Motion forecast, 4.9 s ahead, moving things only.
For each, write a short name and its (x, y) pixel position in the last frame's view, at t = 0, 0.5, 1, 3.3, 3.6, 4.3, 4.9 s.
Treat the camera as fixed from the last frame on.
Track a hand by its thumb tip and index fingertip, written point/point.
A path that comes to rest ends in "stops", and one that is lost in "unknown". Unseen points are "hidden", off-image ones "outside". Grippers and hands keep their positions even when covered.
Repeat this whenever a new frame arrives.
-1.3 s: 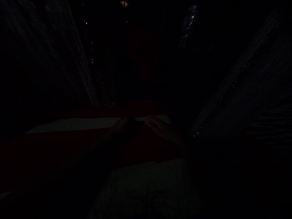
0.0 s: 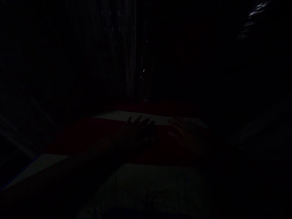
left hand: (155, 140)/(156, 125) (147, 141)/(147, 127) (146, 139)/(146, 125) stops
right hand: (171, 133)/(168, 123) (173, 133)/(170, 125) (177, 134)/(171, 124) (179, 132)/(174, 125) unknown

